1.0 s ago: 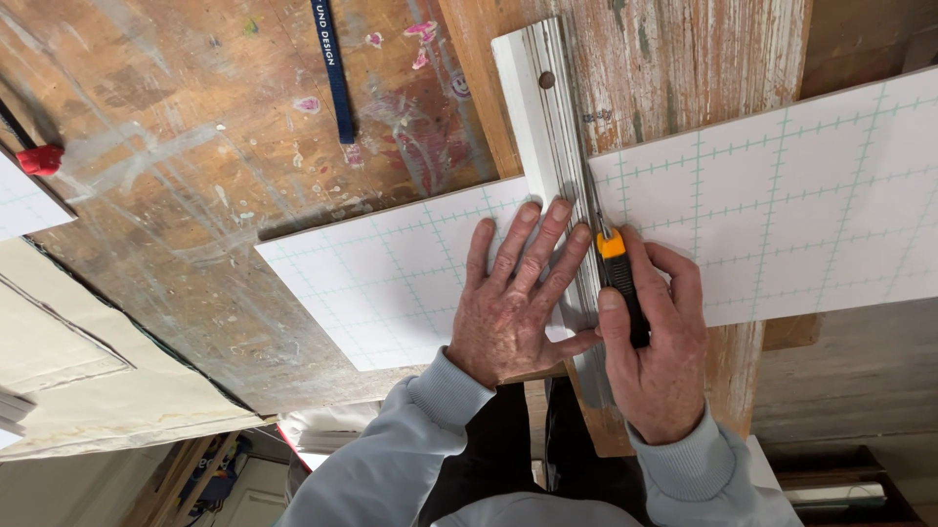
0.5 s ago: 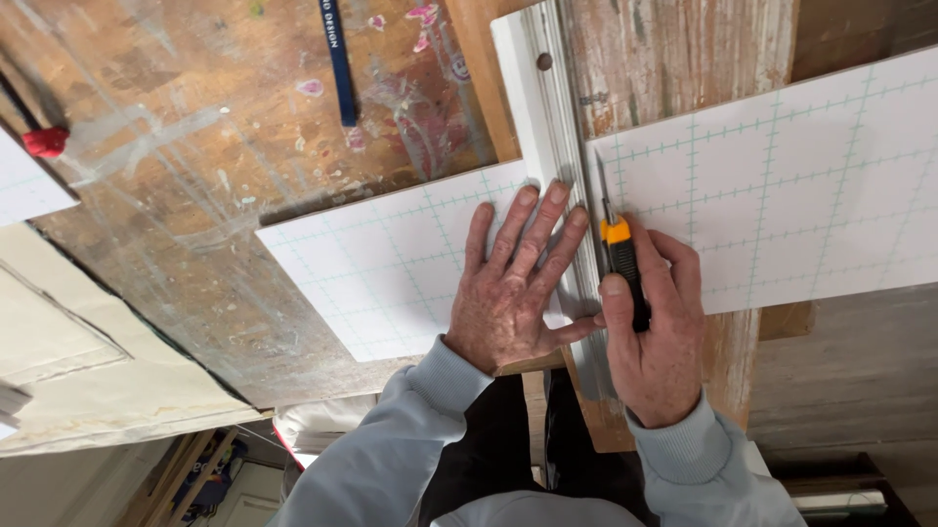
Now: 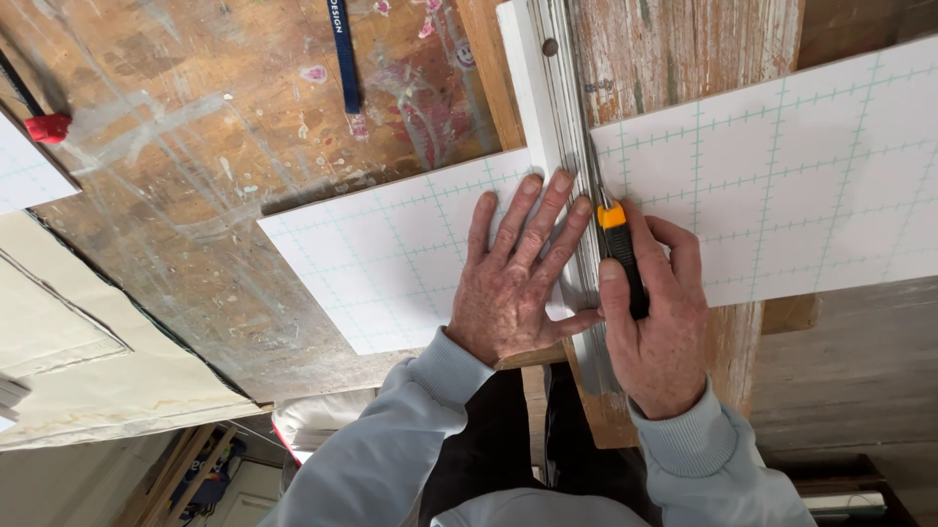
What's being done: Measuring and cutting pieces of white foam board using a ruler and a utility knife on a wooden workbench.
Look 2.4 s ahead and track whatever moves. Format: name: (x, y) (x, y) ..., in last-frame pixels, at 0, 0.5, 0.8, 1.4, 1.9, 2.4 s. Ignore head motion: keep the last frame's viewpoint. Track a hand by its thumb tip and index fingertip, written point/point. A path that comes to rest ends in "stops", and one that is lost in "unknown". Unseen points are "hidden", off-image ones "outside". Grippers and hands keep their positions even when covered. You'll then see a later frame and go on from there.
black and orange utility knife: (619, 246) (638, 395) (646, 401) (652, 401) (646, 400) (645, 396)
left hand: (604, 324)/(583, 203) (609, 332)/(582, 206) (608, 327)/(594, 206) (608, 318)/(576, 194) (623, 318)/(579, 195) (617, 316)/(591, 198)
right hand: (611, 263)/(631, 207) (634, 408)/(649, 366) (640, 414)/(655, 370) (643, 413)/(660, 371) (639, 412)/(655, 369) (635, 408)/(652, 364)

